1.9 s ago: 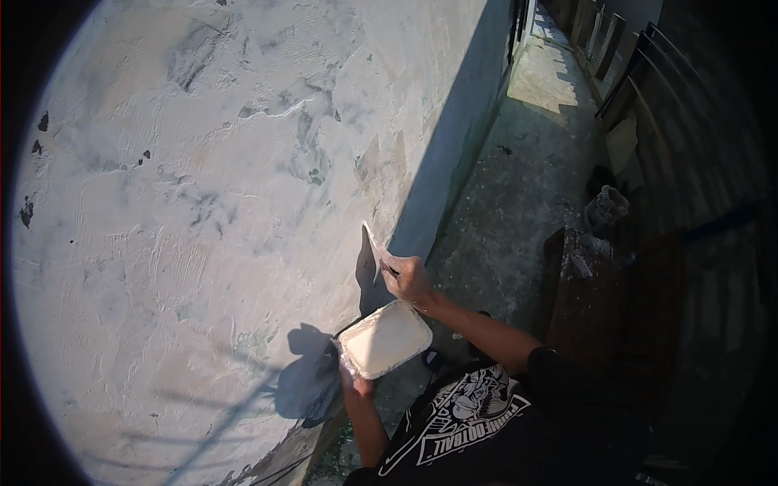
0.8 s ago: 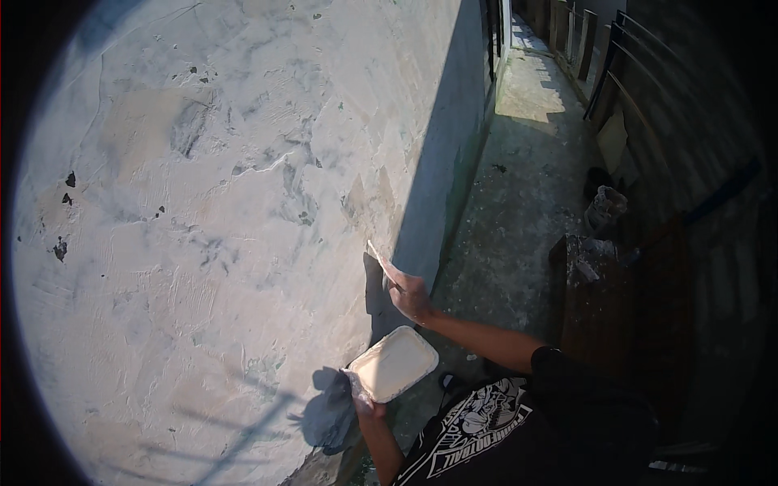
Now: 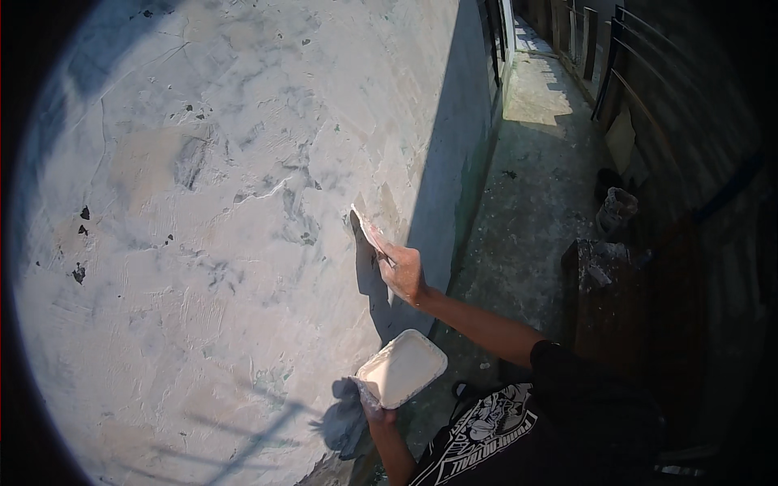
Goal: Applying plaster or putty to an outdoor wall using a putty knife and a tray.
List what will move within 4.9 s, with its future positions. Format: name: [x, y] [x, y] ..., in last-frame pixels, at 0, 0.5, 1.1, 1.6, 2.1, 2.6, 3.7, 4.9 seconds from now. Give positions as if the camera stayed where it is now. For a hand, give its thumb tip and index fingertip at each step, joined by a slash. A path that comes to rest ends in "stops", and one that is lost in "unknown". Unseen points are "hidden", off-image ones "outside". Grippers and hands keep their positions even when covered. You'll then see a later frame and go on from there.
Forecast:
rectangular plaster tray: [402, 368] [417, 336] [438, 288] [435, 303] [433, 287] [437, 289] [458, 230] [483, 175]
wide plaster-covered putty knife: [371, 232] [408, 253] [473, 205] [410, 193] [417, 205] [419, 209] [460, 166] [495, 180]
left hand: [357, 381]/[374, 365] [373, 350]/[390, 334] [399, 308]/[411, 289] [397, 325]/[409, 306] [394, 303]/[410, 289] [397, 298]/[414, 287] [421, 235]/[435, 228] [451, 183]/[463, 176]
right hand: [381, 259]/[376, 237] [423, 267]/[417, 255] [481, 202]/[474, 194] [410, 211]/[411, 195] [429, 219]/[423, 205] [432, 224]/[423, 204] [473, 167]/[468, 161] [512, 175]/[501, 173]

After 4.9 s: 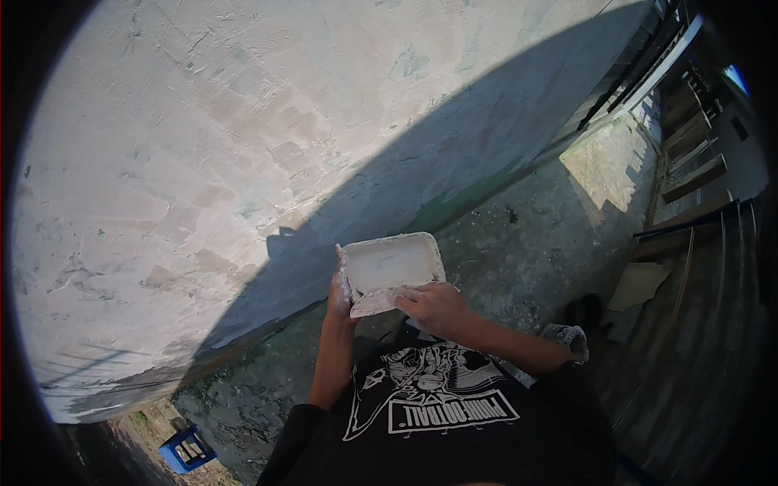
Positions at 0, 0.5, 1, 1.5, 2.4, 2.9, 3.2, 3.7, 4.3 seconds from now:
rectangular plaster tray: [391, 270] [375, 280] [349, 289] [323, 298] [283, 325] [296, 319] [318, 318] [383, 329] [499, 378]
wide plaster-covered putty knife: [383, 300] [452, 188] [399, 193] [394, 175] [323, 257] [340, 307] [373, 324] [443, 352] [530, 415]
left hand: [339, 254]/[369, 250] [321, 271]/[347, 262] unknown
right hand: [412, 311]/[400, 299] [458, 191]/[456, 187] [395, 213]/[398, 208] [376, 191]/[388, 178] [323, 271]/[331, 256] [351, 317]/[358, 301] [383, 336]/[390, 324] [452, 362]/[459, 354] [527, 422]/[536, 417]

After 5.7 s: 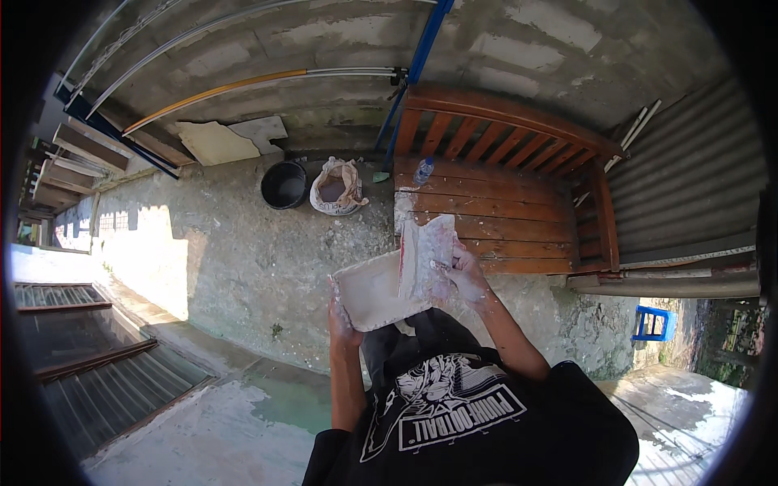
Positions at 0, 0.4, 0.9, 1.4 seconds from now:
rectangular plaster tray: [378, 292] [345, 259] [353, 257] [378, 249]
wide plaster-covered putty knife: [427, 258] [393, 237] [394, 249] [412, 236]
left hand: [331, 285]/[356, 275] [302, 240]/[329, 235] [323, 239]/[343, 240] [351, 237]/[367, 238]
right hand: [433, 268]/[430, 251] [401, 243]/[399, 229] [401, 253]/[398, 242] [418, 240]/[416, 233]

